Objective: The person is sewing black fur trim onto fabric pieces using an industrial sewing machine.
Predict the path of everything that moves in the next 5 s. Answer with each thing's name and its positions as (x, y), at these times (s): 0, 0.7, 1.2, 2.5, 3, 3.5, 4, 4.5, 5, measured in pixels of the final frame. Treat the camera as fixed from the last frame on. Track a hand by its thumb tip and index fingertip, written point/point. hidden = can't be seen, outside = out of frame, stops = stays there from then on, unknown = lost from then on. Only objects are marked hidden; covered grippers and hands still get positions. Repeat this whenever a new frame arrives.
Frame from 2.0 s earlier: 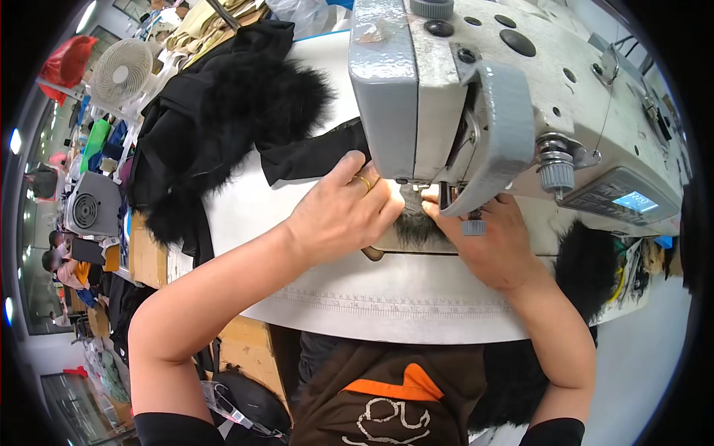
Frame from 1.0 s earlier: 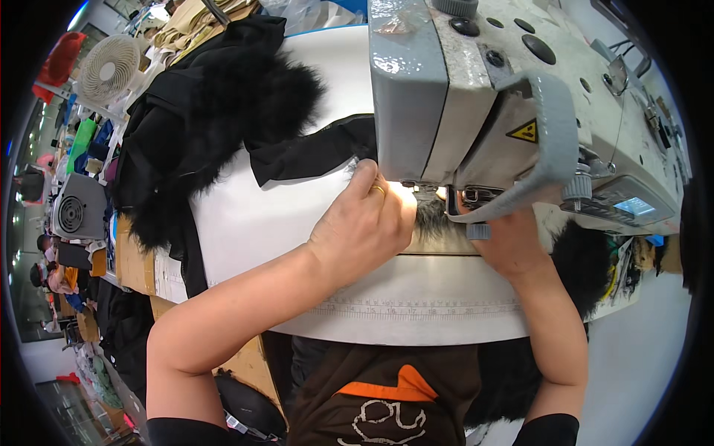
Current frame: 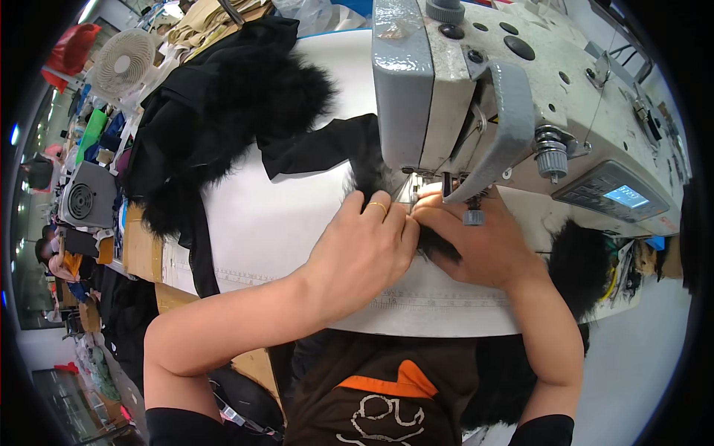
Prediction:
black fabric sleeve with fur trim: (351, 143) (335, 136) (324, 144) (338, 143) (339, 144) (352, 132) stops
left hand: (384, 244)/(386, 230) (377, 196)/(379, 189) (375, 194)/(373, 193) (382, 209)/(386, 204) (383, 209)/(385, 207) (386, 196)/(380, 195) (400, 207)/(394, 201) (429, 223)/(435, 206) (480, 144)/(494, 164)
right hand: (439, 238)/(424, 213) (446, 226)/(427, 211) (456, 217)/(458, 218) (459, 217)/(443, 197) (465, 211)/(462, 206) (466, 211)/(453, 188) (454, 204)/(445, 189) (463, 250)/(460, 231) (428, 292)/(424, 277)

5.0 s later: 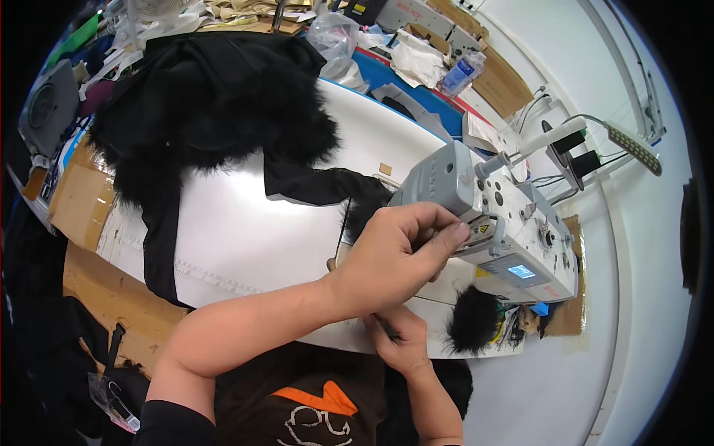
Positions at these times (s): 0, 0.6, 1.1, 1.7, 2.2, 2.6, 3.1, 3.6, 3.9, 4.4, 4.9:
black fabric sleeve with fur trim: (344, 186) (344, 186) (344, 186) (344, 186) (344, 186) (344, 186) (352, 187) (365, 202) (367, 210) stops
loose black fur piece: (473, 319) (473, 319) (473, 319) (473, 319) (473, 319) (473, 319) (473, 319) (473, 319) (473, 319) (464, 313) (453, 292)
green and yellow scissors: (500, 328) (500, 328) (500, 328) (500, 328) (500, 328) (500, 328) (500, 328) (500, 328) (500, 328) (500, 328) (491, 313)
left hand: (463, 232)/(459, 241) (345, 273)/(345, 271) (316, 282)/(321, 279) (319, 285)/(324, 282) (318, 283)/(323, 280) (318, 282)/(321, 278) (369, 270)/(380, 243) (372, 305)/(391, 299) (362, 298)/(377, 298) (366, 292)/(380, 292) (369, 292)/(381, 291)
right hand: (367, 319)/(367, 307) (415, 266)/(396, 240) (401, 243)/(383, 249) (392, 239)/(375, 249) (393, 235)/(377, 247) (378, 229)/(363, 244) (415, 288)/(413, 294) (407, 347)/(403, 347) (481, 340)/(476, 337) (473, 315)/(480, 318) (482, 312)/(494, 318)

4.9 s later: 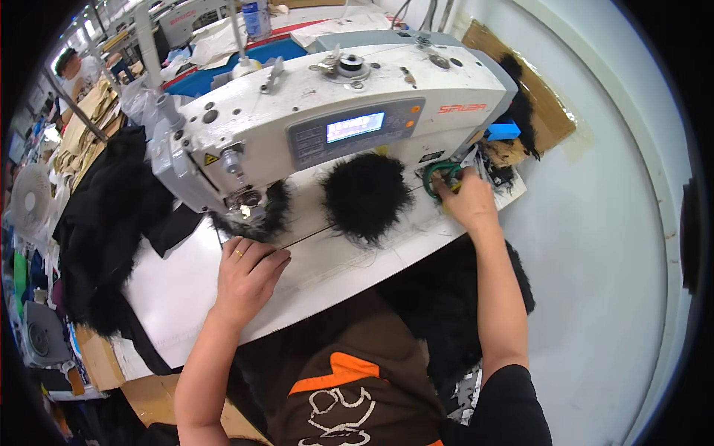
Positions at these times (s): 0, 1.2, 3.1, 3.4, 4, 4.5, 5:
black fabric sleeve with fur trim: (182, 225) (182, 225) (168, 223) (168, 223) (169, 220) (166, 209) (170, 198)
green and yellow scissors: (446, 178) (457, 238) (455, 193) stops
left hand: (281, 260)/(283, 254) (269, 253)/(267, 245) (248, 225)/(246, 223) (247, 224)/(245, 223) (252, 225)/(249, 217) (251, 240)/(250, 228) (263, 263)/(263, 253)
right hand: (440, 183)/(462, 178) (446, 243)/(459, 225) (289, 214)/(286, 202) (289, 211)/(286, 199) (287, 204)/(287, 197) (288, 217)/(289, 211) (304, 270)/(289, 252)

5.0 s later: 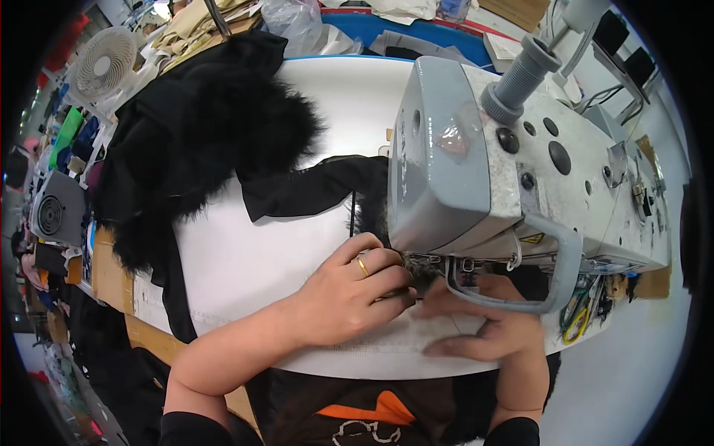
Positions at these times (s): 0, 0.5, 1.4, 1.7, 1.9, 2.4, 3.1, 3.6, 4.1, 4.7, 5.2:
black fabric sleeve with fur trim: (337, 182) (331, 179) (335, 192) (334, 191) (333, 191) (331, 192) (333, 185) (333, 184) (335, 182) (333, 172) (316, 184)
left hand: (394, 304)/(402, 295) (361, 249)/(370, 238) (365, 271)/(376, 254) (367, 278)/(388, 260) (360, 274)/(381, 256) (364, 272)/(376, 252) (375, 262)/(378, 252) (373, 259)/(379, 248) (374, 257)/(375, 250) (361, 233)/(374, 226) (362, 233)/(375, 227)
right hand: (433, 334)/(430, 308) (435, 267)/(432, 246) (436, 266)/(422, 256) (431, 273)/(422, 262) (436, 275)/(424, 262) (441, 266)/(419, 253) (453, 265)/(428, 241) (454, 262)/(430, 237) (452, 260)/(426, 233) (448, 262)/(438, 250) (461, 253)/(438, 237)

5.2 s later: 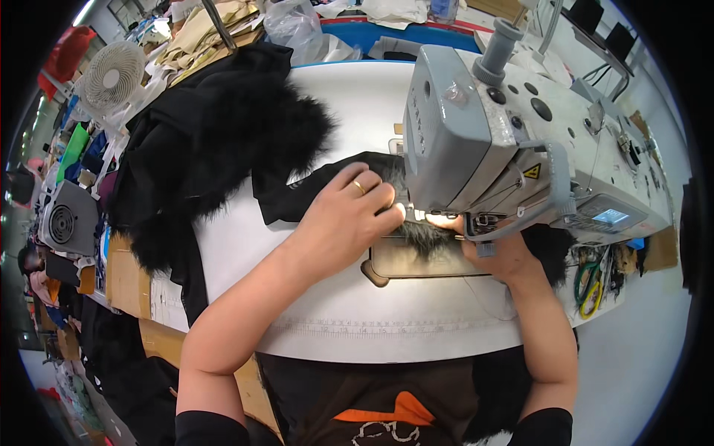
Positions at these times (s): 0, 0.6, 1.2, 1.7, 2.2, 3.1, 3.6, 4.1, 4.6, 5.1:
black fabric sleeve with fur trim: (332, 174) (342, 184) (330, 181) (332, 189) (333, 189) (342, 188) (341, 188) (349, 185) stops
left hand: (378, 220)/(390, 213) (394, 254)/(403, 244) (378, 233)/(385, 218) (374, 253)/(382, 233) (381, 242)/(381, 239) (385, 258)/(385, 248) (388, 258)/(382, 254) (388, 256)/(386, 245) (389, 254)/(396, 238) (390, 254)/(386, 244)
right hand: (473, 236)/(450, 222) (457, 261)/(432, 250) (441, 241)/(431, 231) (446, 259)/(418, 242) (455, 253)/(458, 251) (459, 249)/(450, 238) (450, 250)/(440, 235) (463, 246)/(440, 230) (466, 248)/(437, 225) (467, 251)/(436, 222)

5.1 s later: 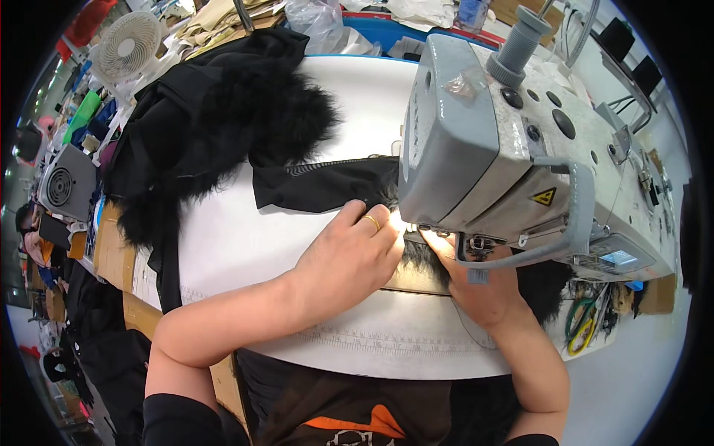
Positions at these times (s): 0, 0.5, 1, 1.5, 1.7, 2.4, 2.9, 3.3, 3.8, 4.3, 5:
black fabric sleeve with fur trim: (346, 183) (340, 176) (321, 190) (288, 179) (286, 178) (323, 203) (313, 181) stops
left hand: (378, 261)/(375, 250) (380, 249)/(385, 239) (366, 267)/(384, 252) (356, 244)/(382, 237) (361, 235)/(378, 227) (374, 268)/(376, 256) (351, 239)/(369, 225) (360, 249)/(368, 239) (358, 249)/(363, 242) (358, 253)/(371, 239) (356, 252)/(369, 236)
right hand: (460, 268)/(431, 233) (459, 270)/(444, 246) (421, 283)/(415, 252) (424, 285)/(402, 275) (429, 280)/(411, 264) (432, 271)/(423, 255) (414, 272)/(416, 253) (446, 271)/(449, 268) (441, 265)/(433, 251) (425, 266)/(426, 248) (426, 271)/(413, 258)

